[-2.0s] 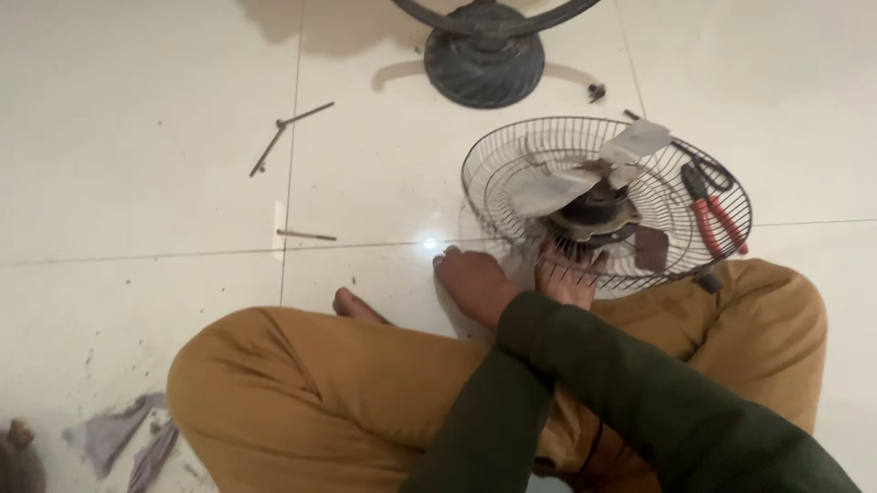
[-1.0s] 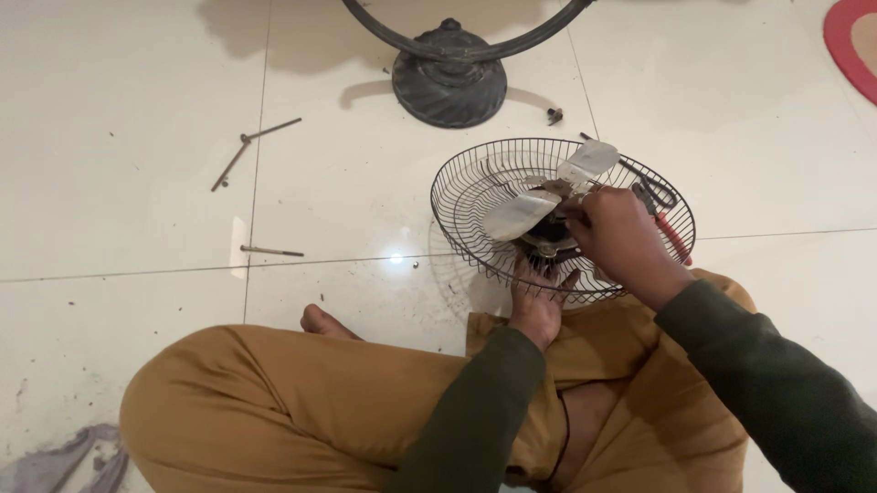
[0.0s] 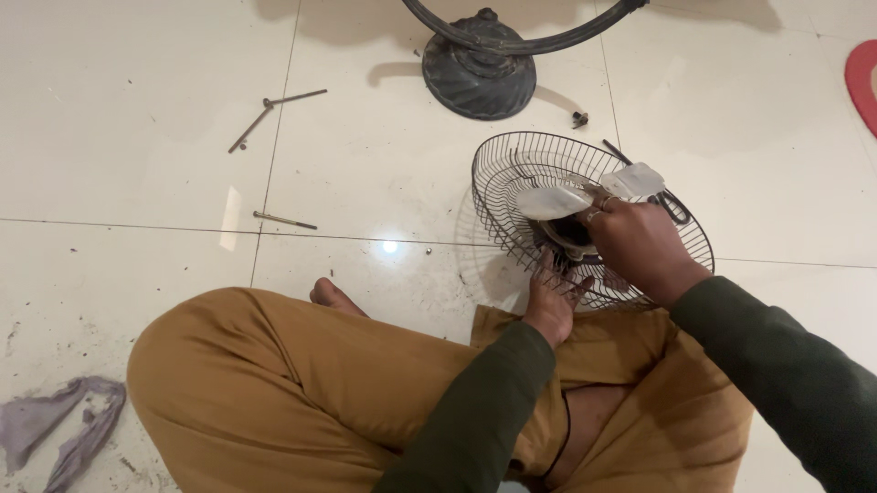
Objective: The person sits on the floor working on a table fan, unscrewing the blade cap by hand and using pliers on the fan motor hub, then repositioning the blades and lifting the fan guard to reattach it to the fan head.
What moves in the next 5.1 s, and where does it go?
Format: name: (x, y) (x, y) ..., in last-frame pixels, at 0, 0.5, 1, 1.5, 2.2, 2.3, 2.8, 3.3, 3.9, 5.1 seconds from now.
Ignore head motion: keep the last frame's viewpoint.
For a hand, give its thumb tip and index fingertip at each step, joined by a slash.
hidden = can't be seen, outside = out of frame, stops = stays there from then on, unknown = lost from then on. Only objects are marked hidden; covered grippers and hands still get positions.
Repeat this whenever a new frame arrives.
right hand: (597, 227)/(594, 223) (617, 250)/(596, 226) (611, 247)/(596, 225) (615, 247)/(596, 217) (608, 234)/(606, 221) (607, 233)/(607, 222) (609, 230)/(610, 221) (619, 231)/(606, 217) stops

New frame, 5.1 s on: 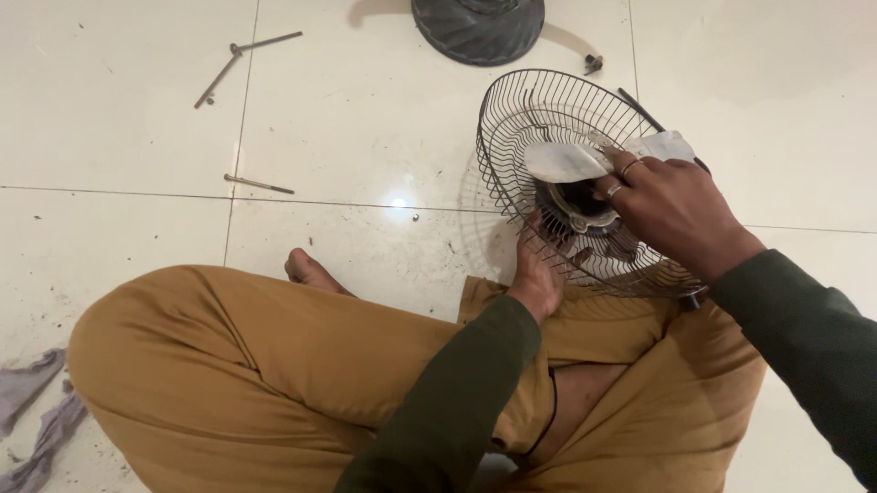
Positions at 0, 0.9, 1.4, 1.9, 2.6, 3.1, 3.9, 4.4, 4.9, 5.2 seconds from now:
fan head with wire guard, motor and blades: (584, 193) (583, 194) (581, 193) (583, 189) (585, 185) (589, 178) (591, 174) (593, 173) stops
left hand: (535, 210)/(557, 205) (535, 210)/(558, 205) (535, 211)/(560, 203) (536, 210)/(558, 203) (539, 206)/(562, 200) (541, 208)/(567, 198) (548, 202)/(571, 195) (549, 202)/(573, 195) stops
right hand: (624, 194)/(606, 180) (627, 206)/(606, 187) (625, 203)/(595, 185) (627, 197)/(598, 177) (619, 205)/(583, 181) (628, 200)/(581, 170) (615, 187)/(588, 152) (636, 183)/(602, 156) (631, 186)/(610, 176) (633, 178)/(611, 169)

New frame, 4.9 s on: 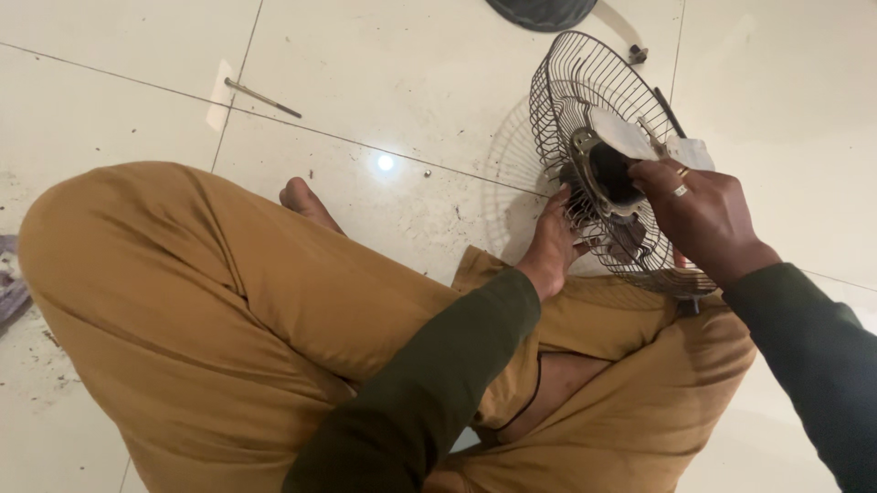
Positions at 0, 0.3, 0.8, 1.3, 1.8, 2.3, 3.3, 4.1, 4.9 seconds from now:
left hand: (562, 189)/(582, 187) (566, 189)/(588, 189) (554, 194)/(583, 195) (552, 199)/(583, 197) (550, 200)/(579, 196) (547, 198)/(579, 195) (540, 193)/(576, 191) stops
right hand: (654, 187)/(637, 171) (658, 179)/(640, 164) (648, 216)/(652, 201) (657, 227)/(675, 210) (639, 240)/(659, 222) (628, 230)/(652, 210) (624, 228)/(649, 213) (616, 229)/(646, 209) (616, 230)/(653, 216)

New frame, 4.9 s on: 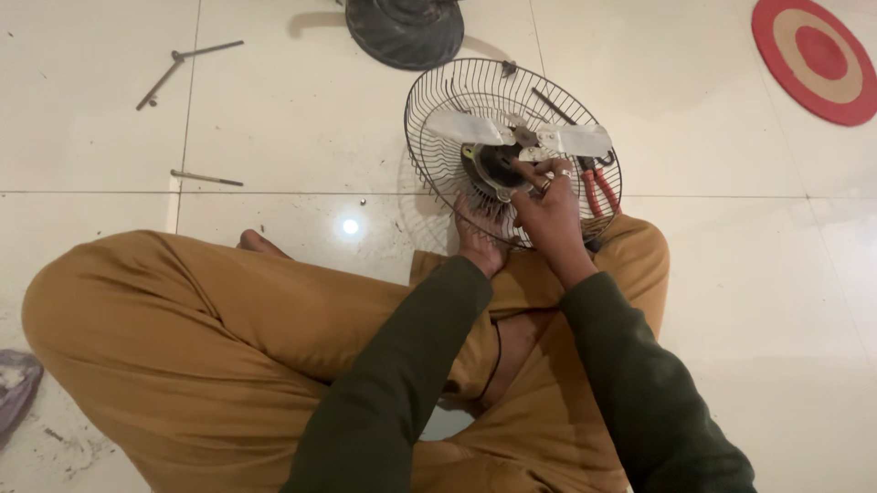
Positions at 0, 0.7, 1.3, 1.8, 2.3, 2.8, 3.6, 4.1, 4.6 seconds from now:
right hand: (518, 193)/(541, 174) (515, 196)/(533, 176) (510, 197)/(532, 183) (508, 192)/(538, 170) (502, 197)/(528, 183) (509, 194)/(536, 175) (505, 199)/(523, 183) (508, 199)/(530, 176) (504, 198)/(529, 176)

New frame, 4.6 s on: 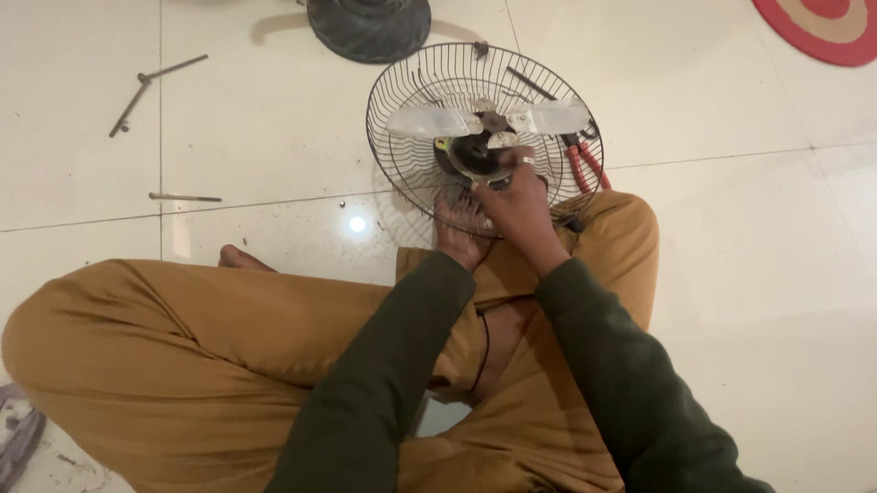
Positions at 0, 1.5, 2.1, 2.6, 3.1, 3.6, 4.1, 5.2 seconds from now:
right hand: (479, 184)/(503, 159) (484, 186)/(505, 164) (504, 174)/(521, 165) (519, 175)/(546, 133) (523, 166)/(533, 149) (497, 176)/(510, 159) (484, 148)/(464, 127) (496, 152)/(450, 134)

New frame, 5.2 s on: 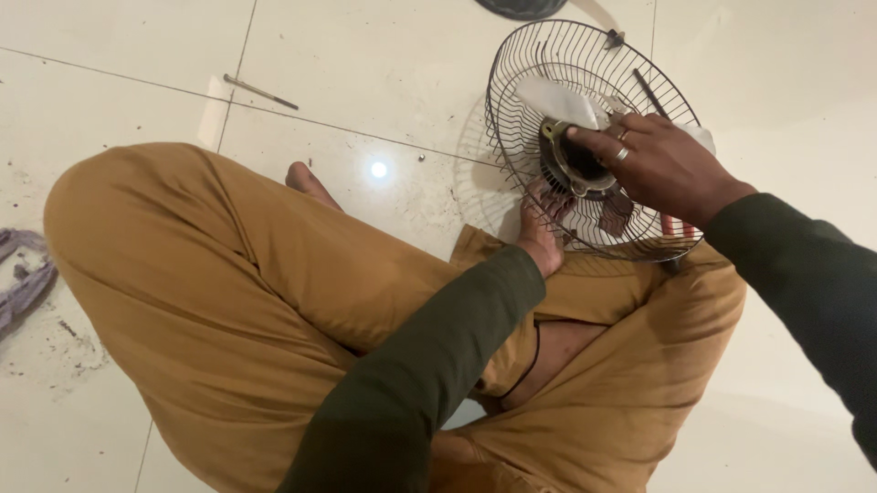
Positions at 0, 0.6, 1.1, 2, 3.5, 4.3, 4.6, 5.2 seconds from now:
fan head with wire guard, motor and blades: (588, 147) (588, 144) (587, 138) (587, 146) (598, 144) outside outside outside
red-handled pliers: (673, 219) (673, 219) (673, 219) (673, 219) (673, 219) (673, 219) (670, 189) (694, 125)
left hand: (542, 177)/(564, 180) (543, 174)/(568, 175) (546, 179)/(567, 171) (538, 175)/(570, 176) (545, 177)/(578, 180) (526, 14)/(482, 50) outside/(464, 40) outside/(431, 46)
right hand: (613, 165)/(575, 127) (615, 168)/(550, 160) (596, 164)/(546, 148) (627, 151)/(609, 114) (578, 230)/(619, 184) (827, 61)/(817, 69) (646, 211)/(687, 200) (632, 150)/(638, 126)

